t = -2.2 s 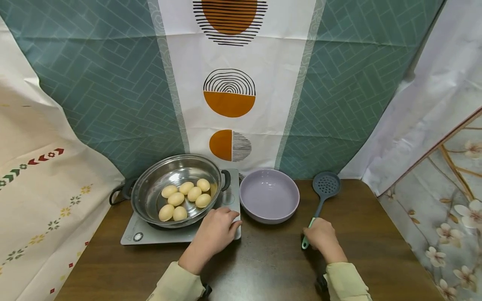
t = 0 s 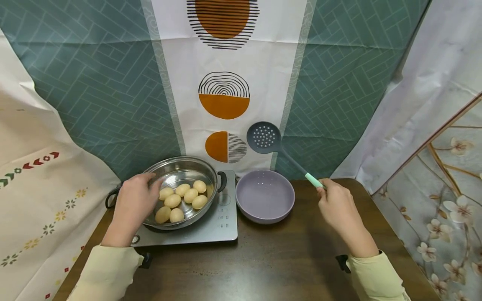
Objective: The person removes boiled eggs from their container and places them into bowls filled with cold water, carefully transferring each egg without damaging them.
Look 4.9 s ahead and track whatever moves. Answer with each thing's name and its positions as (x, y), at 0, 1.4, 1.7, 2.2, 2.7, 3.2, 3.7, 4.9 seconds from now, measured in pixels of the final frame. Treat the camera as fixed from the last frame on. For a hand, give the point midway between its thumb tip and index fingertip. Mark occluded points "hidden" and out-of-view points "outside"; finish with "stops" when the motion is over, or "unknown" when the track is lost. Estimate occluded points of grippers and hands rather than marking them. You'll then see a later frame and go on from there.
gray slotted spoon with mint handle: (285, 152) (257, 164) (250, 161) (233, 158) (218, 164) (213, 171) (212, 179) (205, 193)
boiled egg: (200, 186) (200, 186) (200, 186) (200, 186) (200, 186) (200, 186) (200, 186) (184, 200)
left hand: (155, 179) (117, 194) stops
right hand: (317, 188) (290, 187) (282, 184) (267, 182) (248, 182) (238, 183) (234, 191) (231, 200)

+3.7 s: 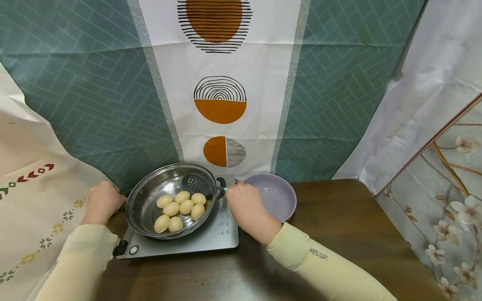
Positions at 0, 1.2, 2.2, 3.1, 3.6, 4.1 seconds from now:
gray slotted spoon with mint handle: (209, 186) (202, 200) (205, 198) (219, 184) (238, 177) (252, 174)
boiled egg: (199, 199) (181, 209) (182, 204) (195, 187) (215, 178) (229, 174)
right hand: (233, 197) (230, 207) (238, 203) (251, 195) (270, 190) (286, 190)

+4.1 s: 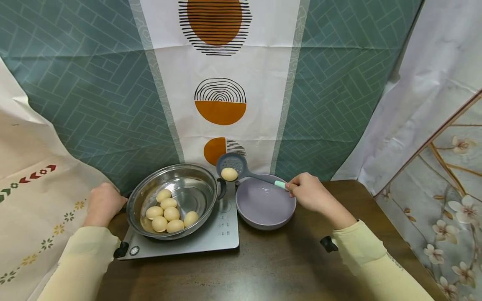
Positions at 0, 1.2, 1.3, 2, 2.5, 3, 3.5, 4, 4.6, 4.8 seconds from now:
gray slotted spoon with mint handle: (252, 175) (274, 190) (274, 191) (275, 195) (276, 191) (274, 192) (270, 193) (271, 189) (274, 184) (271, 183)
boiled egg: (229, 174) (254, 190) (255, 190) (256, 196) (258, 196) (256, 198) (252, 204) (253, 213) stops
right hand: (286, 190) (310, 205) (310, 206) (308, 207) (308, 203) (307, 205) (304, 205) (307, 201) (309, 199) (306, 197)

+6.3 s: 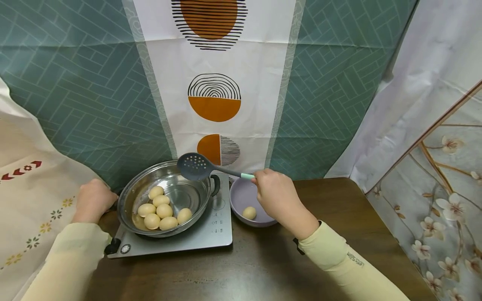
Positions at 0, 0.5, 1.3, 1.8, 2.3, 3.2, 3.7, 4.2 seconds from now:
gray slotted spoon with mint handle: (216, 168) (205, 184) (204, 194) (202, 199) (201, 203) (200, 205) (204, 194) (210, 189)
boiled egg: (185, 217) (185, 217) (185, 217) (185, 217) (179, 221) (176, 216) (180, 202) (186, 194)
right hand: (253, 184) (241, 192) (239, 195) (236, 198) (236, 200) (240, 203) (242, 200) (245, 194)

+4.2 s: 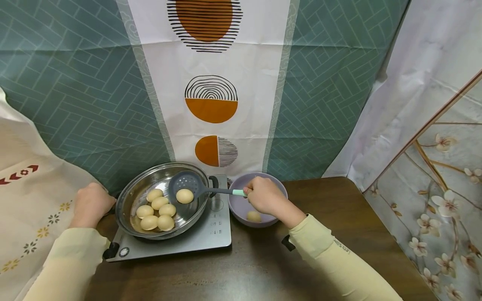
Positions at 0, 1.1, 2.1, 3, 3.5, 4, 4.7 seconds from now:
gray slotted spoon with mint handle: (208, 190) (242, 177) (265, 190) (267, 197) (265, 198) stops
boiled egg: (185, 196) (219, 178) (245, 193) (249, 203) (247, 207) (245, 210) (248, 216)
right hand: (242, 195) (282, 189) (305, 199) (304, 204) stops

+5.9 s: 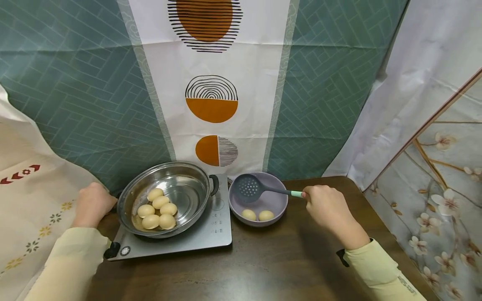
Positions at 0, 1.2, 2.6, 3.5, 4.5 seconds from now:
gray slotted spoon with mint handle: (266, 189) (255, 164) (197, 196) (194, 203) (191, 212)
right hand: (304, 199) (292, 179) (236, 203) (228, 206) (229, 214)

